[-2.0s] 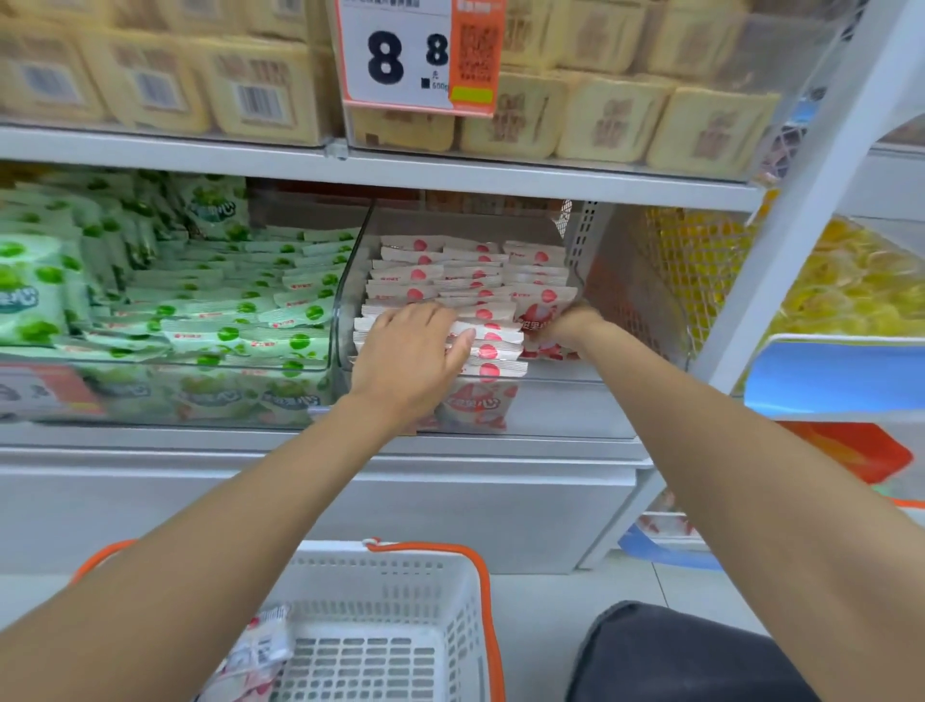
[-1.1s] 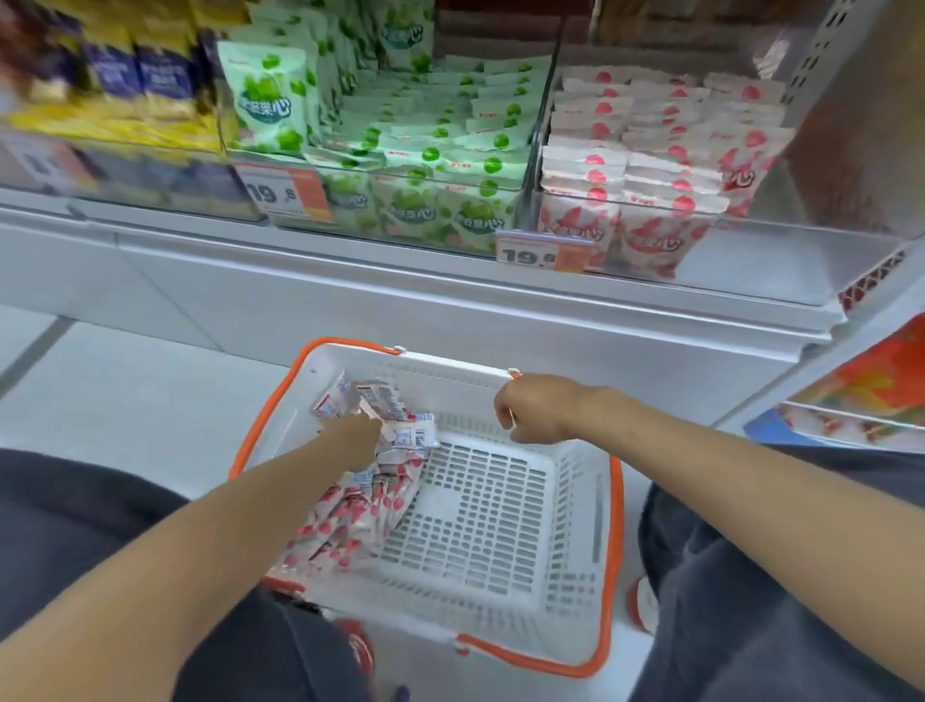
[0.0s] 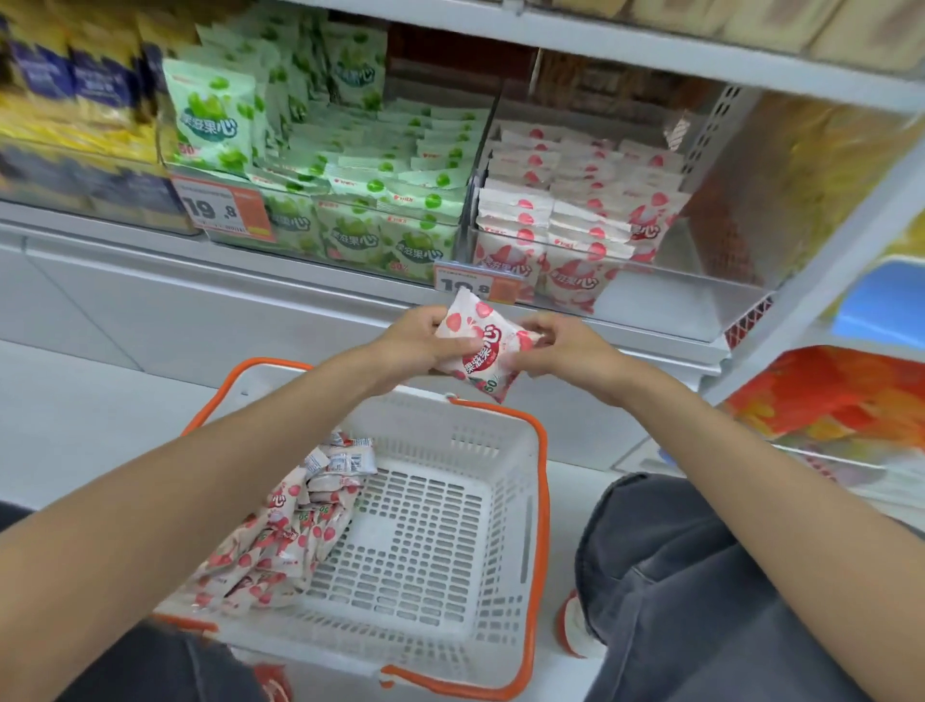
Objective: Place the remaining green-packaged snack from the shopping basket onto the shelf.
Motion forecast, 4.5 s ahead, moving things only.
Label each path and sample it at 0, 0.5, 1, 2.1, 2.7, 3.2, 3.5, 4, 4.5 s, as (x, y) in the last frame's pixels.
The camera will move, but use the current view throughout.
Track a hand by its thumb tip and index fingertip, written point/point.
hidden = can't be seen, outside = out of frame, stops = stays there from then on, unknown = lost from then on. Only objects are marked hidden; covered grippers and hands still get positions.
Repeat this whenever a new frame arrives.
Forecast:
pink and white snack packet: (484, 344) (706, 219) (640, 226) (648, 230) (648, 230) (648, 230) (648, 230) hidden hidden
pink and white snack packet: hidden hidden hidden (304, 445) (457, 365) (545, 308) (726, 186) (642, 244) (649, 243)
left hand: (481, 350)/(477, 343) (589, 221)/(574, 209) (583, 227)/(554, 223) (293, 483)/(308, 475) (435, 352)/(430, 360) (516, 303)/(512, 296) (593, 212)/(592, 184) (574, 232)/(551, 229) (543, 232)/(546, 211)
right hand: (499, 362)/(502, 343) (687, 258)/(709, 244) (623, 256)/(628, 252) (438, 442)/(440, 457) (482, 365)/(483, 357) (560, 307)/(570, 265) (709, 196)/(736, 183) (634, 253)/(669, 243) (668, 240)/(694, 215)

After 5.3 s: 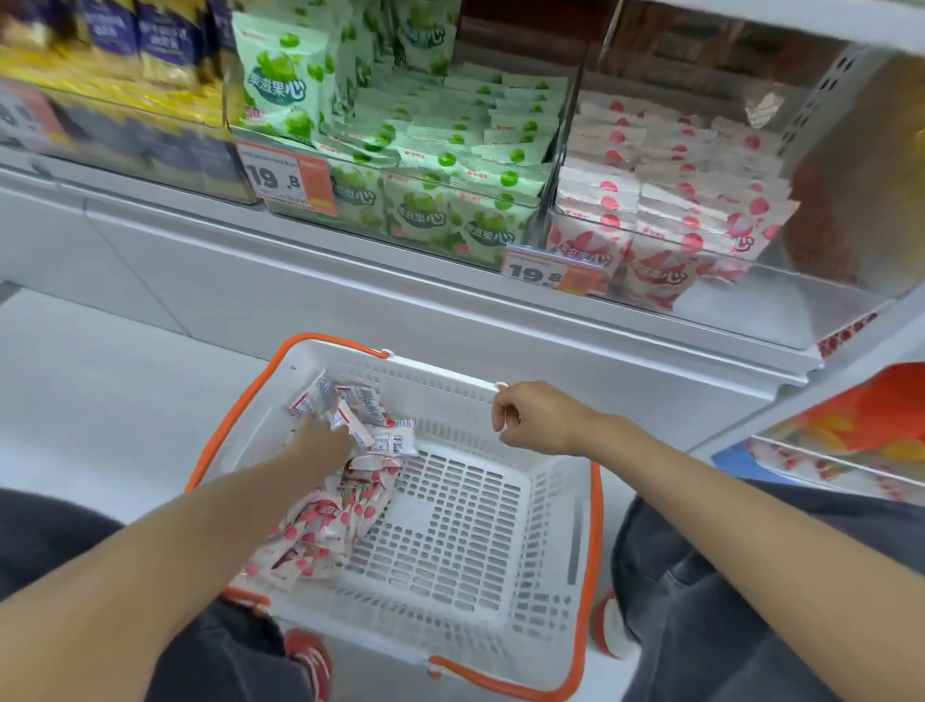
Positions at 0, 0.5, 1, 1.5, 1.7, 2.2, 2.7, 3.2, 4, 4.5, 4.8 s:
pink and white snack packet: (347, 424) (459, 417) (563, 359) (649, 293) (809, 201) (738, 231) (726, 241) (752, 250) stops
pink and white snack packet: hidden hidden hidden hidden hidden hidden hidden hidden (347, 418) (358, 441) (487, 382)
left hand: (324, 456)/(340, 440) (429, 400)/(436, 400) (523, 337)/(531, 376) (624, 290)/(627, 291) (736, 173)/(733, 161) (659, 217)/(640, 205) (659, 218)/(644, 200) (537, 307)/(543, 304) (343, 445)/(369, 424) (374, 441)/(371, 435) (485, 387)/(493, 389)
right hand: (509, 433)/(501, 431) (518, 435)/(497, 389) (599, 334)/(607, 367) (660, 333)/(679, 263) (802, 245)/(829, 221) (745, 259)/(744, 246) (721, 257)/(723, 247) (671, 260)/(662, 249) (518, 449)/(512, 453) (520, 449)/(510, 453) (526, 413)/(515, 372)

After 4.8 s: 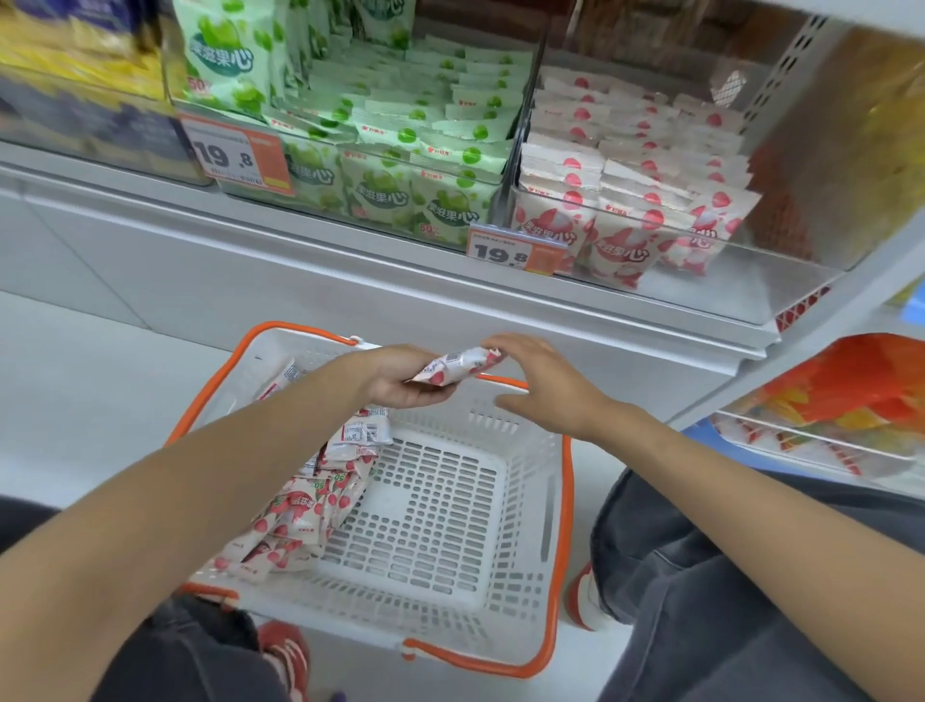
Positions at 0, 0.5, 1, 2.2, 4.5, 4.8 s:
pink and white snack packet: (455, 366) (547, 311) (680, 228) (687, 229) (729, 207) (729, 207)
pink and white snack packet: hidden hidden hidden hidden (383, 424) (485, 352)
left hand: (453, 372)/(461, 373) (519, 267)/(524, 291) (661, 230)/(662, 216) (639, 179)/(629, 180) (373, 412)/(381, 411) (457, 300)/(454, 327)
right hand: (493, 395)/(482, 355) (578, 311)/(580, 325) (679, 273)/(719, 202) (677, 247)/(705, 246) (455, 449)/(444, 399) (501, 344)/(498, 356)

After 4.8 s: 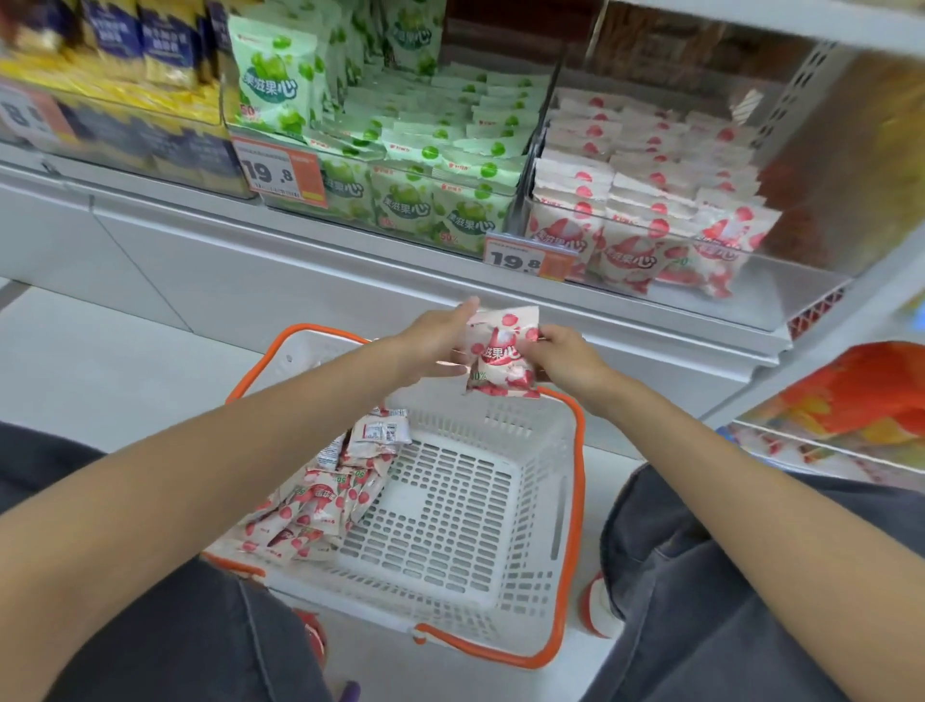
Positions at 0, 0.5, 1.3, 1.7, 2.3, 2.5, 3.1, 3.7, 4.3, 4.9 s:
pink and white snack packet: (500, 350) (563, 323) (731, 251) (724, 260) (711, 251) (704, 250) (713, 257) stops
left hand: (475, 303)/(472, 328) (549, 285)/(551, 300) (644, 182)/(628, 205) (639, 183)/(625, 211) (645, 182)/(629, 205) (647, 180)/(630, 203) (507, 332)/(508, 340) (330, 432)/(361, 413) (326, 441)/(349, 417) (477, 355)/(489, 355)
right hand: (516, 345)/(512, 355) (569, 329)/(566, 320) (736, 257)/(760, 244) (714, 279)/(719, 280) (701, 259)/(735, 248) (683, 261)/(699, 261) (574, 308)/(565, 307) (492, 444)/(487, 444) (501, 452)/(497, 451) (512, 435)/(506, 341)

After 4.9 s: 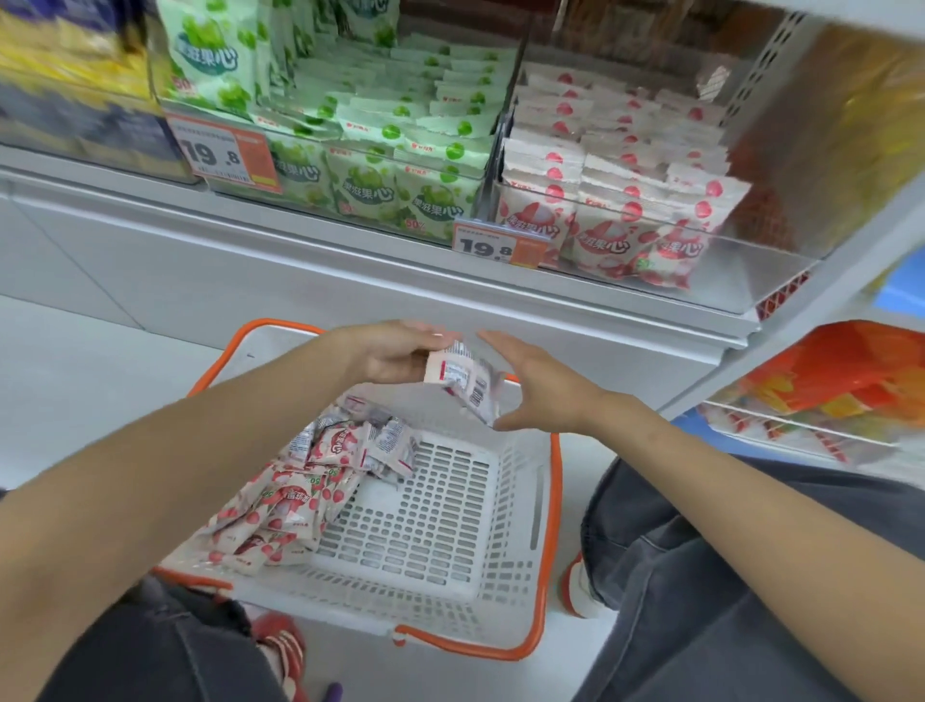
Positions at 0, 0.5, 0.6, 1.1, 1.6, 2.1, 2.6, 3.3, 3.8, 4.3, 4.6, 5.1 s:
pink and white snack packet: (464, 381) (578, 314) (593, 306) (776, 177) (698, 245) (687, 247) (687, 241) stops
pink and white snack packet: hidden hidden hidden hidden hidden hidden hidden hidden (411, 452) (442, 456) (499, 376) (595, 271)
left hand: (450, 347)/(462, 347) (551, 264)/(551, 289) (571, 258)/(557, 280) (754, 139)/(745, 135) (675, 198)/(671, 197) (723, 190)/(677, 210) (689, 256)/(694, 156) (469, 370)/(474, 372) (411, 451)/(395, 421) (430, 441)/(422, 421) (490, 325)/(492, 370) (597, 249)/(563, 278)
right hand: (488, 429)/(479, 332) (589, 335)/(575, 334) (600, 333)/(585, 328) (743, 223)/(752, 196) (706, 247)/(719, 242) (691, 234)/(734, 205) (720, 208)/(695, 207) (548, 325)/(541, 322) (485, 462)/(486, 476) (486, 459)/(481, 435) (515, 368)/(510, 374) (614, 271)/(601, 280)

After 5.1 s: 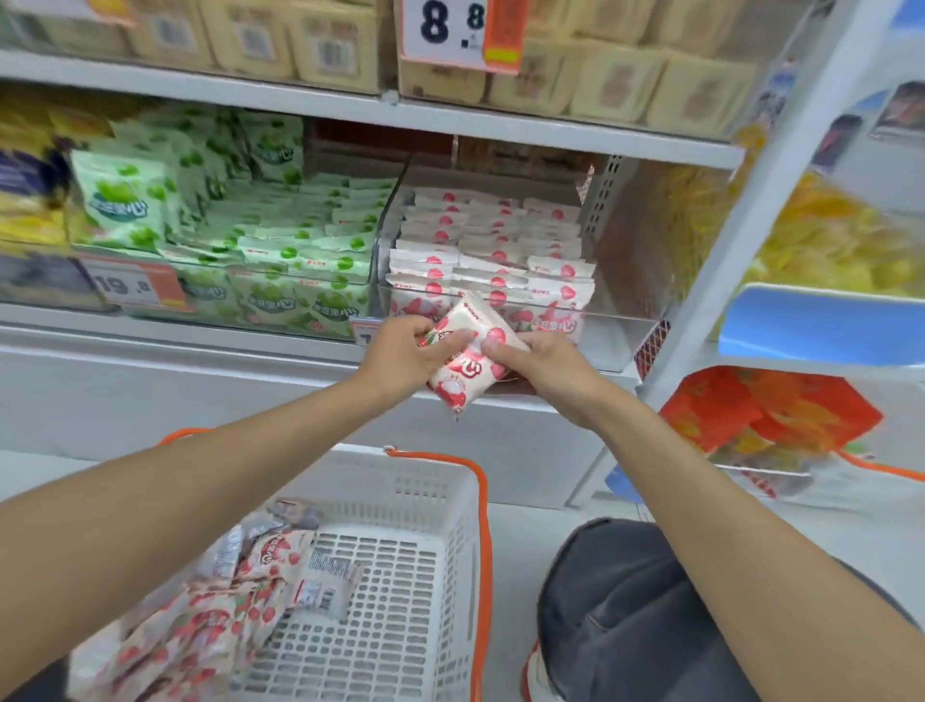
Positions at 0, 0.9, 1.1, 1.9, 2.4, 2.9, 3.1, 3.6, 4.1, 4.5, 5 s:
pink and white snack packet: (470, 352) (561, 309) (560, 314) (557, 324) stops
left hand: (469, 332)/(444, 360) (542, 274)/(541, 278) (543, 286)/(540, 283) (554, 270)/(549, 279) (563, 299)/(545, 276) (532, 219)/(513, 203) (519, 220)/(505, 209) (519, 219)/(501, 217) (505, 276)/(491, 253) (505, 274)/(486, 260) (504, 275)/(484, 268)
right hand: (481, 351)/(475, 359) (567, 299)/(567, 299) (566, 302)/(554, 301) (556, 306)/(571, 317) (588, 259)/(590, 284) (596, 213)/(565, 256) (577, 212)/(544, 247) (566, 178)/(543, 228) (559, 249)/(541, 296) (561, 248)/(592, 262) (539, 285)/(543, 284)

